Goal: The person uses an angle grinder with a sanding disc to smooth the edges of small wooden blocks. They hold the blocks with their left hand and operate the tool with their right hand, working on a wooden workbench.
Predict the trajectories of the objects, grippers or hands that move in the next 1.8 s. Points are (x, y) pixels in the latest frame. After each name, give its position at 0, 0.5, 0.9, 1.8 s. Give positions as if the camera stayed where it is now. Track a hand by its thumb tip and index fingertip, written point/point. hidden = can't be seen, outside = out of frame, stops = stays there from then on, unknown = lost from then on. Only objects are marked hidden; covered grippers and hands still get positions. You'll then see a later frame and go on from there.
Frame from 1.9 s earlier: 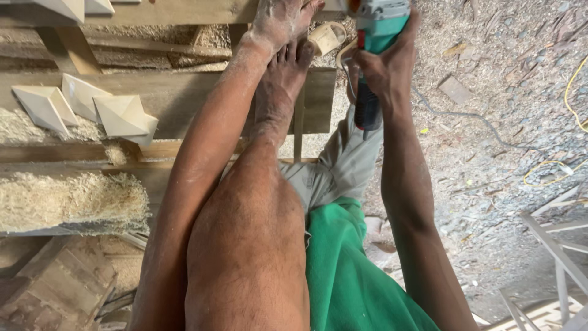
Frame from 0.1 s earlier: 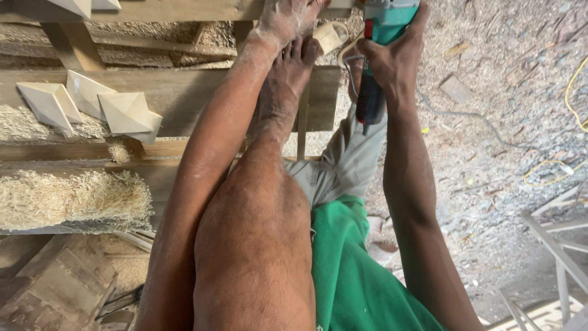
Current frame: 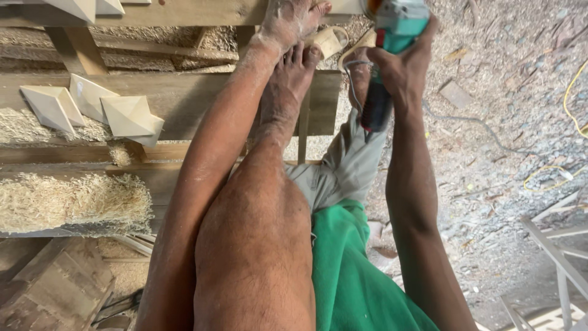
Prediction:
teal angle grinder with sanding disc: (393, 44) (409, 58) (388, 31) (390, 42)
left hand: (327, 4)/outside outside/(322, 12) (328, 3)/(324, 7) (328, 6)/(331, 6)
right hand: (374, 53)/(416, 13) (392, 63)/(431, 37) (370, 45)/outside (369, 50)/(415, 8)

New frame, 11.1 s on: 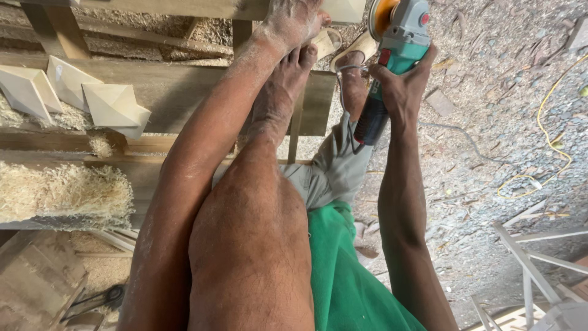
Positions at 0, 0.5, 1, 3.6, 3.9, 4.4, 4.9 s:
teal angle grinder with sanding disc: (395, 63) (390, 58) (387, 62) (392, 47) (404, 33) (392, 55) (400, 94)
left hand: (325, 17)/(319, 4) (323, 11)/(317, 5) (326, 14)/(315, 12) (327, 17)/outside (324, 17)/(319, 2) (326, 14)/(320, 5) (351, 1)/outside
right hand: (373, 68)/(415, 38) (370, 67)/(413, 31) (366, 67)/(409, 30) (369, 54)/(410, 23) (384, 42)/(428, 8) (373, 63)/(414, 33) (383, 91)/(414, 79)

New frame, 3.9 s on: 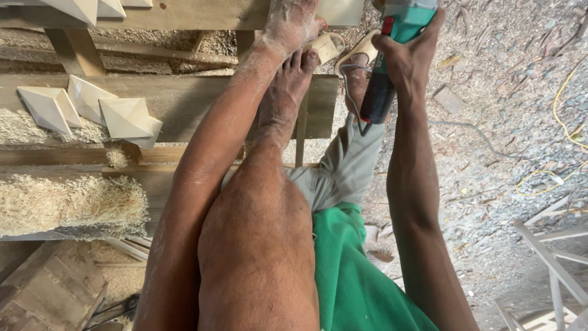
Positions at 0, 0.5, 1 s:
teal angle grinder with sanding disc: (400, 32) (389, 54) (399, 92)
left hand: (322, 21)/(316, 6) (323, 17)/(317, 9) (347, 4)/outside
right hand: (380, 42)/(423, 6) (371, 63)/(411, 31) (382, 90)/(414, 76)

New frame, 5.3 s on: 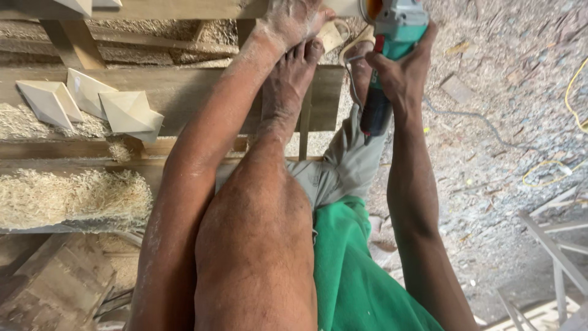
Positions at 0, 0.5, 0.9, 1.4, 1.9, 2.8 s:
teal angle grinder with sanding disc: (395, 48) (382, 44) (395, 86) (399, 88) (395, 91) (392, 93)
pyramid-shaped wooden block: hidden (330, 7) (321, 2) outside outside (318, 6)
right hand: (372, 54)/(415, 18) (360, 56)/(401, 20) (377, 87)/(411, 68) (382, 93)/(417, 78) (374, 96)/(410, 78) (371, 99)/(408, 79)

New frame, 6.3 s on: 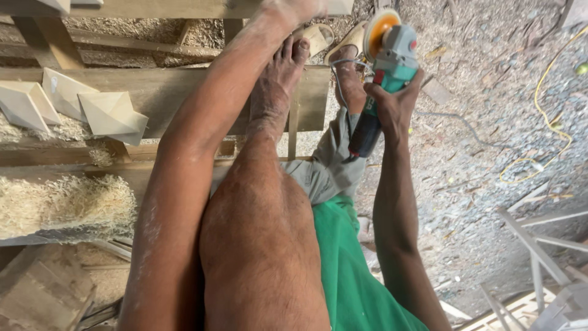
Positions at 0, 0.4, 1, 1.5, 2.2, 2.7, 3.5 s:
teal angle grinder with sanding disc: (388, 83) (392, 88) (383, 92) (400, 92) (369, 80) (390, 67) (418, 66)
right hand: (369, 86)/(403, 63) (373, 93)/(407, 77) (362, 99)/(399, 80) (376, 101)/(417, 81) (345, 97)/(391, 42) (365, 82)/(412, 33) (385, 80)/(441, 38)

